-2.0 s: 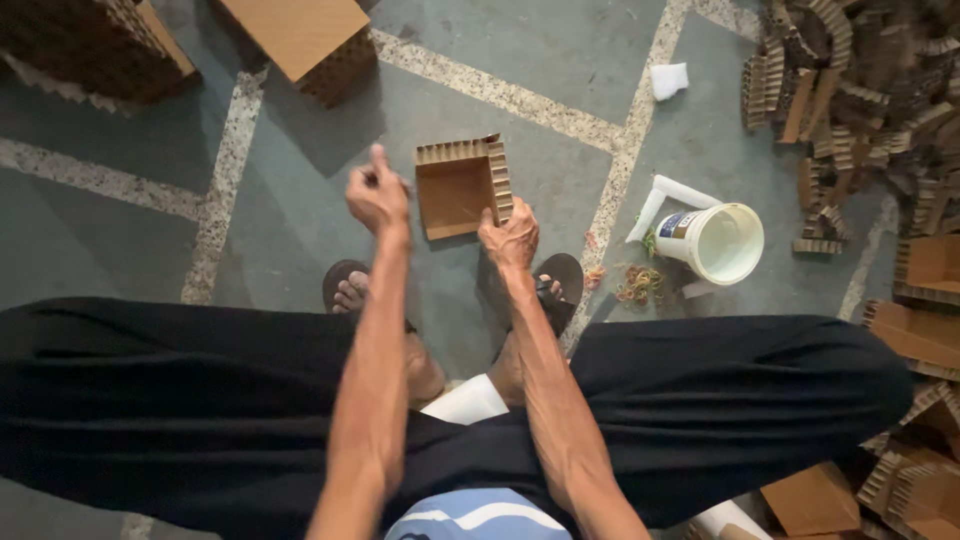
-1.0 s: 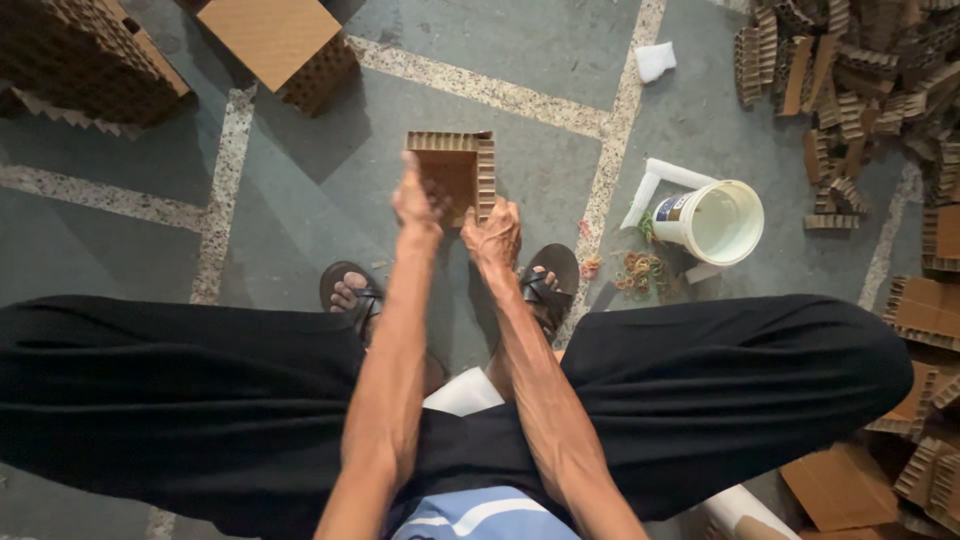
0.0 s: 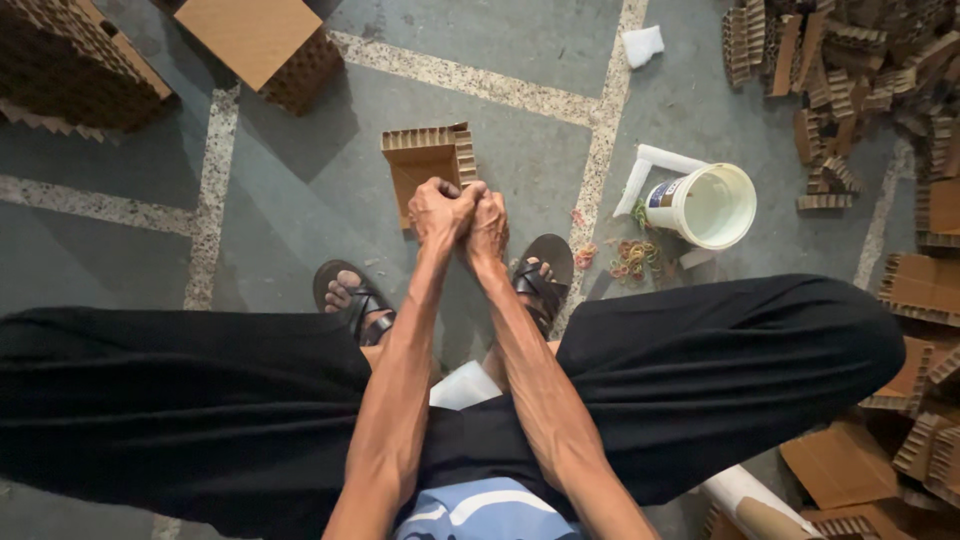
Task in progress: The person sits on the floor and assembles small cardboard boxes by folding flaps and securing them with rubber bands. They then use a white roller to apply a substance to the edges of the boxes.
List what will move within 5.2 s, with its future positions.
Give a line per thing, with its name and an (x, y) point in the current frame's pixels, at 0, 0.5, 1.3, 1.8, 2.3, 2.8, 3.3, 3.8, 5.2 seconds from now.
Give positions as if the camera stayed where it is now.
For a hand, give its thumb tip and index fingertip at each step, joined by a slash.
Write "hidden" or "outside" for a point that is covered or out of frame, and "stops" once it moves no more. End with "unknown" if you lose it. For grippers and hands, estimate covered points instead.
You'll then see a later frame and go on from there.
folded honeycomb cardboard corner box: (429, 170) (430, 171) (439, 173) (439, 170) (435, 168) (450, 146) (476, 204) (459, 221) (437, 226)
small white foam pad: (642, 45) (642, 45) (642, 45) (650, 44) (616, 40) (525, 103) (543, 234) (536, 245) (474, 280)
yellow rubber band: hidden hidden hidden hidden hidden hidden (488, 236) (479, 207) (445, 193)
left hand: (480, 186)/(455, 196) (482, 188)/(456, 198) (468, 219)/(454, 197) (475, 216)/(456, 198) (476, 204)/(452, 194) (482, 181)/(464, 175) (508, 293)/(480, 246) (477, 322)/(448, 295) (471, 321)/(436, 291)
right hand: (465, 200)/(471, 198) (487, 233)/(482, 197) (579, 157)/(583, 151) (649, 52)/(683, 24) (608, 58)/(627, 47) (545, 105)/(545, 80) (595, 231)/(575, 193) (575, 252)/(550, 217) (524, 305)/(486, 274)

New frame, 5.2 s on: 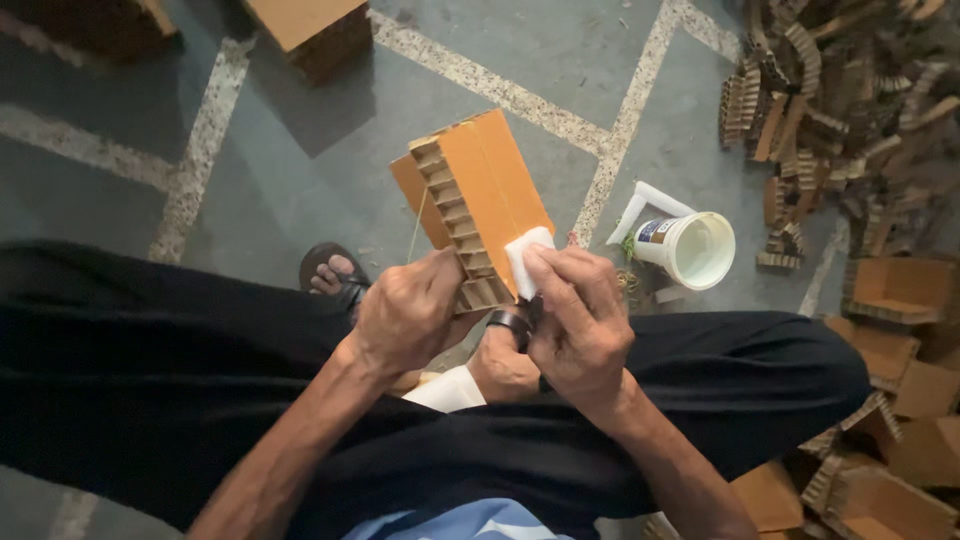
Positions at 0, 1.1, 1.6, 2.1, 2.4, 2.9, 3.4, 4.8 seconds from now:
folded honeycomb cardboard corner box: (474, 207) (458, 216) (456, 217) (454, 216) (454, 216) (463, 206) (464, 206) (465, 220)
small white foam pad: (528, 258) (492, 273) (488, 273) (487, 274) (488, 277) (588, 239) (556, 258) (605, 242)
yellow rubber band: (489, 177) (487, 184) (486, 185) (486, 185) (485, 185) (477, 197) (476, 200) (471, 227)
left hand: (487, 306)/(462, 270) (492, 310)/(454, 279) (485, 310)/(453, 271) (494, 312)/(450, 275) (493, 313)/(453, 274) (472, 306)/(443, 283) (461, 315)/(433, 306) (462, 325)/(460, 303)
right hand: (551, 296)/(532, 257) (530, 296)/(505, 271) (518, 288)/(504, 267) (518, 286)/(503, 268) (522, 286)/(505, 272) (605, 257)/(600, 231) (577, 280)/(556, 258) (599, 264)/(587, 236)

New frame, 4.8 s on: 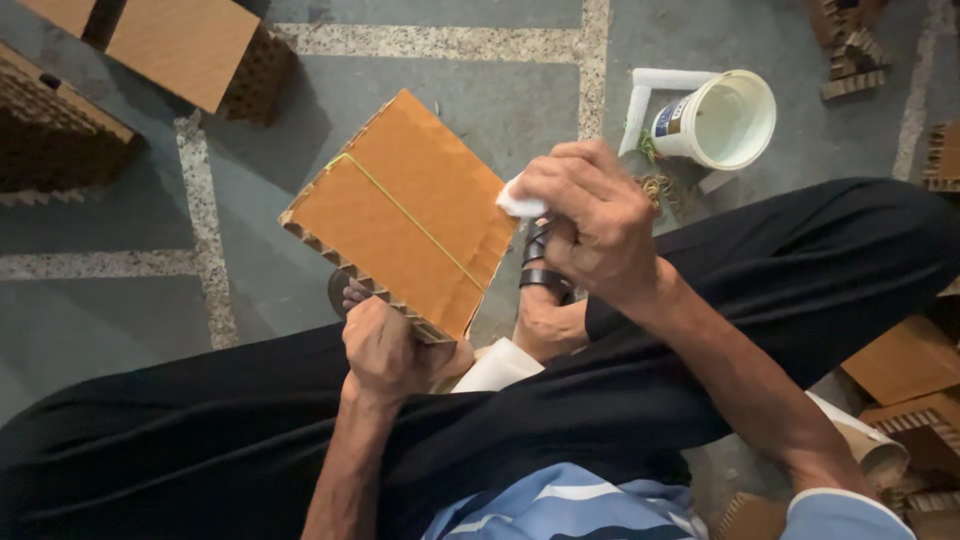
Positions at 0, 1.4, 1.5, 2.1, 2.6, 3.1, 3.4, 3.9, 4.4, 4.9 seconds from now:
folded honeycomb cardboard corner box: (402, 214) (416, 198) (414, 198) (437, 218) (447, 142) (446, 167) stops
small white foam pad: (519, 198) (480, 278) (475, 283) (551, 142) (534, 97) (505, 118) (503, 123) (503, 132) (508, 111) (510, 113)
yellow rubber band: (411, 219) (420, 192) (418, 193) (438, 222) hidden hidden hidden hidden hidden hidden
left hand: (444, 319)/(430, 300) (461, 294)/(429, 292) (456, 296)/(430, 291) (460, 312)/(447, 293) (462, 201)/(448, 185) (396, 210)/(395, 190) (415, 177)/(410, 171) (415, 175)/(409, 171) (410, 223)/(408, 200) (432, 230)/(421, 206)
right hand: (553, 207)/(517, 187) (516, 265)/(486, 260) (510, 274)/(482, 270) (585, 146)/(570, 117) (549, 102)/(530, 94) (471, 147)/(505, 111) (469, 148)/(498, 115) (472, 158)/(498, 121) (469, 127)/(506, 110) (470, 118)/(507, 107)

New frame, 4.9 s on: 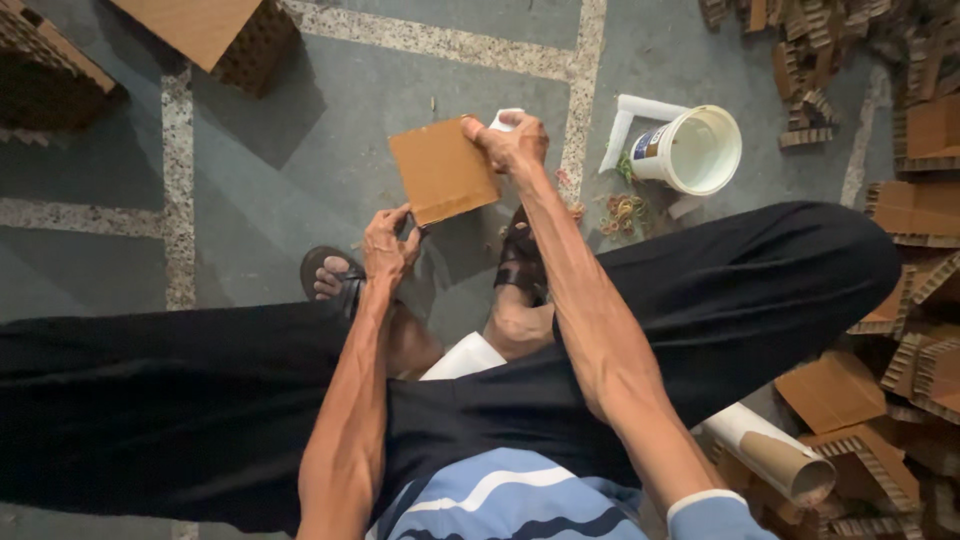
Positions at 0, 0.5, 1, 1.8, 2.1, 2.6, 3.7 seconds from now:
folded honeycomb cardboard corner box: (444, 170) (435, 173) (459, 144) (463, 142) (461, 139) stops
small white foam pad: (506, 121) (503, 150) (522, 125) (500, 164) (496, 168) (482, 155) (472, 157)
left hand: (418, 228)/(410, 203) (414, 228)/(406, 208) (422, 206)/(417, 183) (423, 200)/(417, 175) (424, 201)/(420, 174) (427, 200)/(425, 173) (425, 193)/(424, 167)
right hand: (466, 122)/(503, 116) (466, 177)/(506, 146) (506, 143)/(514, 127) (520, 176)/(503, 157) (516, 180)/(497, 164) (502, 174)/(489, 152) (488, 169)/(473, 150)

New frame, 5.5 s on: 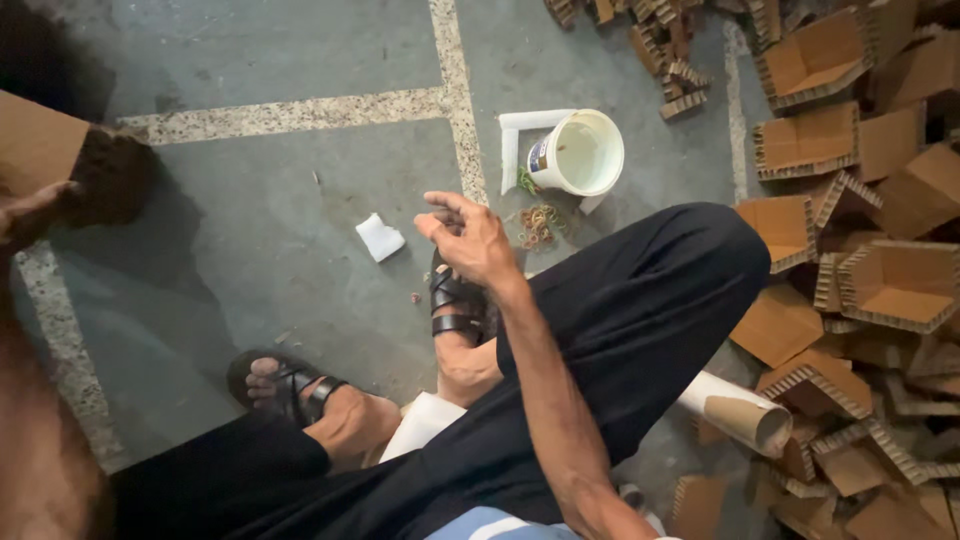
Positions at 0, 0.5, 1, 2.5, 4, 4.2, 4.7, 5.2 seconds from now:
flat three-panel cardboard blank: hidden (174, 180) (306, 324) (350, 186) (389, 192) (349, 198) (285, 225) (299, 228)
white foam glue applicator stick: (593, 202) (593, 202) (593, 202) (625, 220) (519, 174) (454, 191) (439, 231) (443, 240)
right hand: (424, 224)/(432, 197) (404, 196)/(396, 182) (413, 274)/(388, 232) (642, 212)/(626, 205) (529, 173)/(524, 172) (447, 205)/(454, 189) (439, 240)/(447, 230) (448, 252)/(438, 224)

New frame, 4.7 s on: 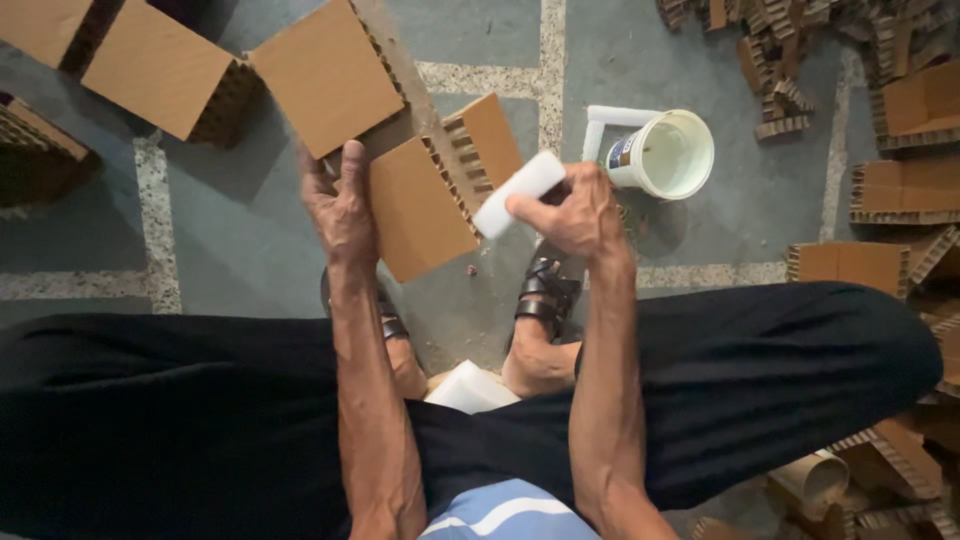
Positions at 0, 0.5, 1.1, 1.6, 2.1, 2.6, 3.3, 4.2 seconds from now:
flat three-panel cardboard blank: (393, 147) (403, 147) (411, 151) (452, 165) (466, 185) (468, 189) (477, 195) (462, 179)
white foam glue applicator stick: (519, 193) (522, 202) (534, 237) (525, 75) (548, 136) (558, 122) (562, 111) (681, 174)
left hand: (354, 148)/(330, 117) (369, 150)/(349, 116) (371, 151)/(356, 118) (413, 162)/(397, 129) (432, 172)/(422, 137) (437, 178)/(421, 136) (443, 184)/(429, 136) (406, 163)/(424, 153)
right hand: (518, 202)/(527, 194) (525, 216)/(521, 186) (519, 240)/(541, 222) (510, 82)/(545, 61) (537, 135)/(562, 123) (552, 125)/(573, 115) (553, 120)/(577, 108) (676, 161)/(697, 157)

